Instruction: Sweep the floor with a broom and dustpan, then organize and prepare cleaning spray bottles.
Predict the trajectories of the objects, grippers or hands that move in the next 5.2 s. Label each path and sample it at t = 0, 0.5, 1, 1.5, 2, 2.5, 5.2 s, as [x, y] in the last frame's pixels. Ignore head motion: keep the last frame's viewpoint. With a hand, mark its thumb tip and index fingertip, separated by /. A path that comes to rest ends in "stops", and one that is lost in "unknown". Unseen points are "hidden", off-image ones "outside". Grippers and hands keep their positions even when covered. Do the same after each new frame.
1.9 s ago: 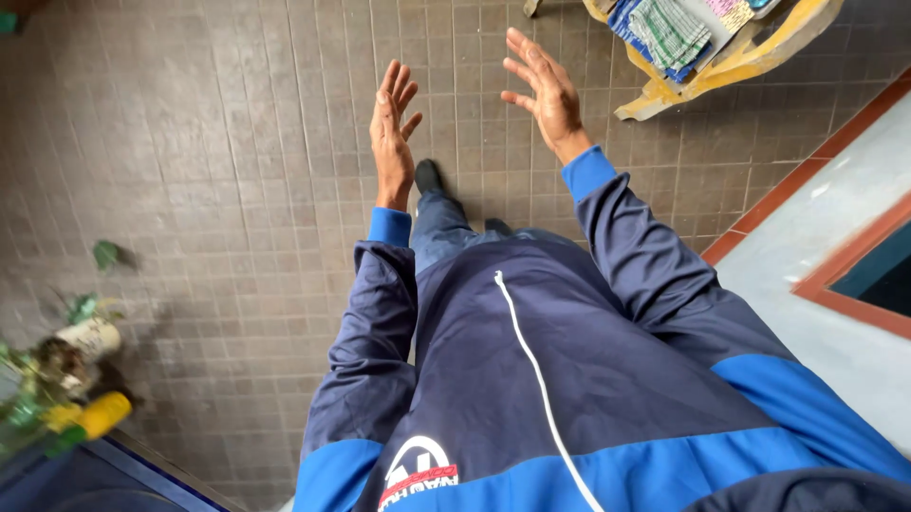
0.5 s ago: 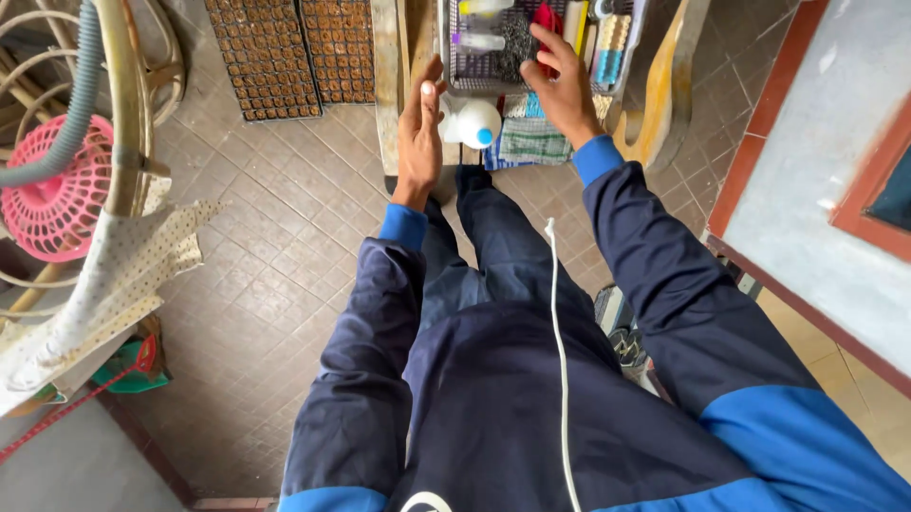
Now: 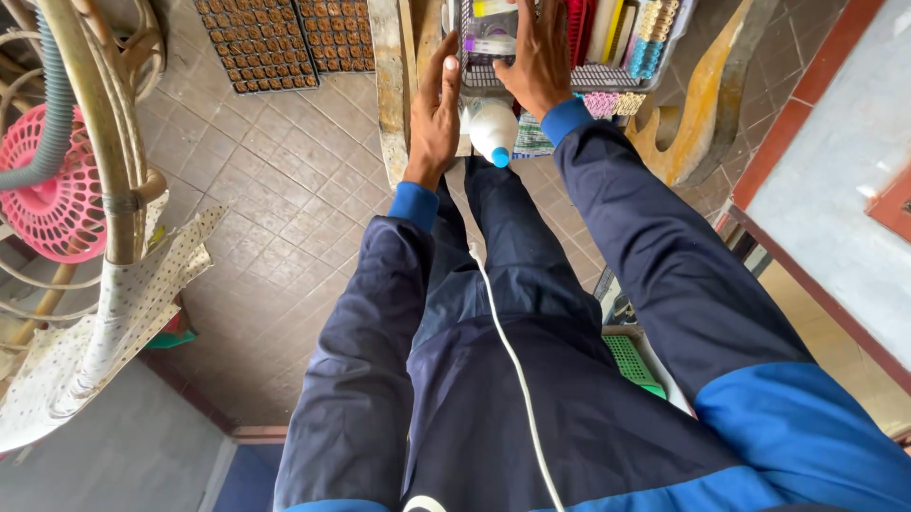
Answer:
clear spray bottle with purple trigger: [490, 46] [490, 46] [502, 38] [548, 111] [599, 286] [596, 463] outside
clear spray bottle with yellow trigger: [494, 7] [494, 7] [513, 5] [634, 66] [699, 374] outside outside
left hand: [450, 65]/[450, 32] [449, 62]/[449, 30] [435, 76]/[439, 37] [546, 161]/[522, 48] [596, 307]/[633, 264] [584, 472]/[612, 467] outside
right hand: [497, 58]/outside [502, 46]/[503, 24] [510, 51]/[514, 24] [595, 111]/[629, 71] [625, 351]/[667, 327] [586, 479]/[613, 475] outside

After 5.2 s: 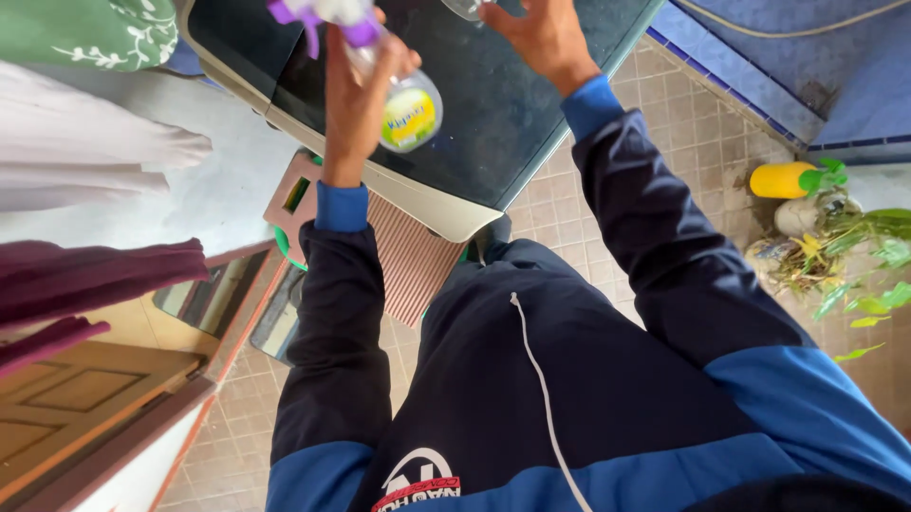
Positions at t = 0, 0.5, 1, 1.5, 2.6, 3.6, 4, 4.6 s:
clear spray bottle with purple trigger: [382, 77] [589, 152] [798, 185] outside outside outside outside outside
clear spray bottle with yellow trigger: [464, 7] outside outside outside hidden hidden hidden hidden
left hand: [392, 47]/[377, 16] [609, 185]/[604, 120] [787, 214]/[768, 177] outside outside outside outside outside
right hand: [480, 13]/outside [605, 148]/[622, 123] [815, 182]/[815, 183] outside outside outside outside outside

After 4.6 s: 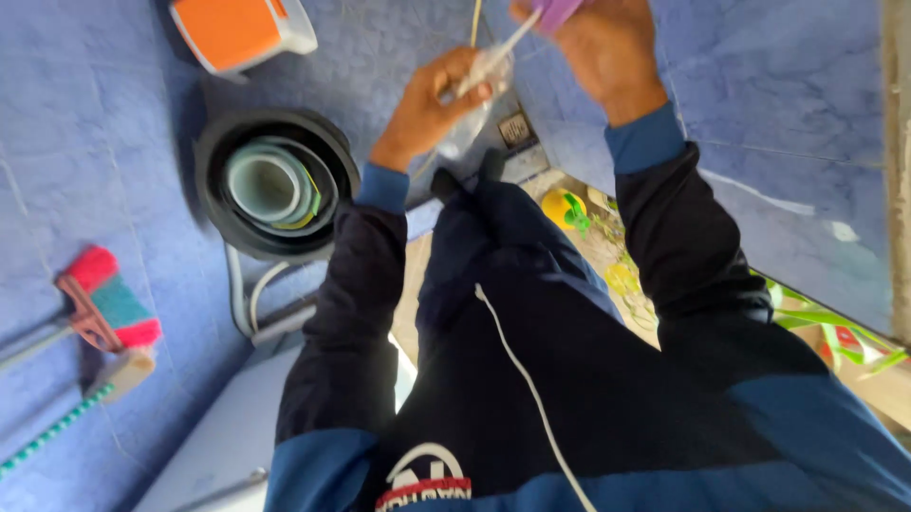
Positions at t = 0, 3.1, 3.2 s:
clear spray bottle with purple trigger: [474, 102] outside outside
left hand: [491, 93]/[491, 67] outside outside

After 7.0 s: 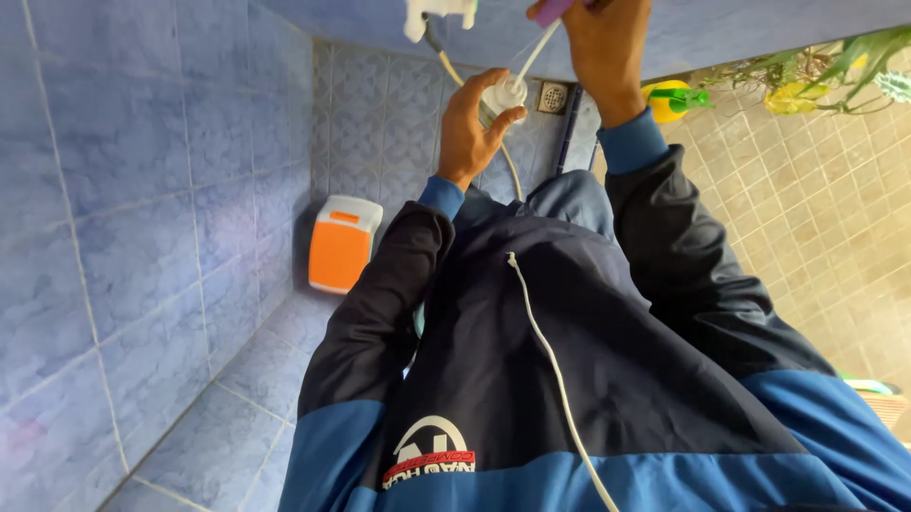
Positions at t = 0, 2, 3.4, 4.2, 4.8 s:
clear spray bottle with purple trigger: [503, 98] outside outside outside outside
left hand: [524, 110]/[502, 72] outside outside outside outside
right hand: outside/[545, 2] outside unknown

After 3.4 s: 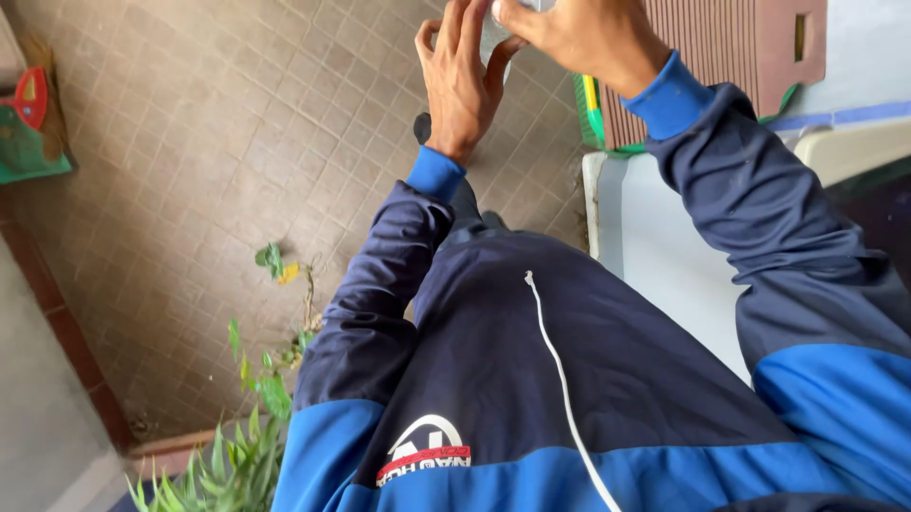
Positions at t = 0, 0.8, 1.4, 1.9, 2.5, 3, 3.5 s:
clear spray bottle with purple trigger: [498, 31] outside outside outside outside outside outside
left hand: [520, 36]/outside outside outside outside outside outside outside

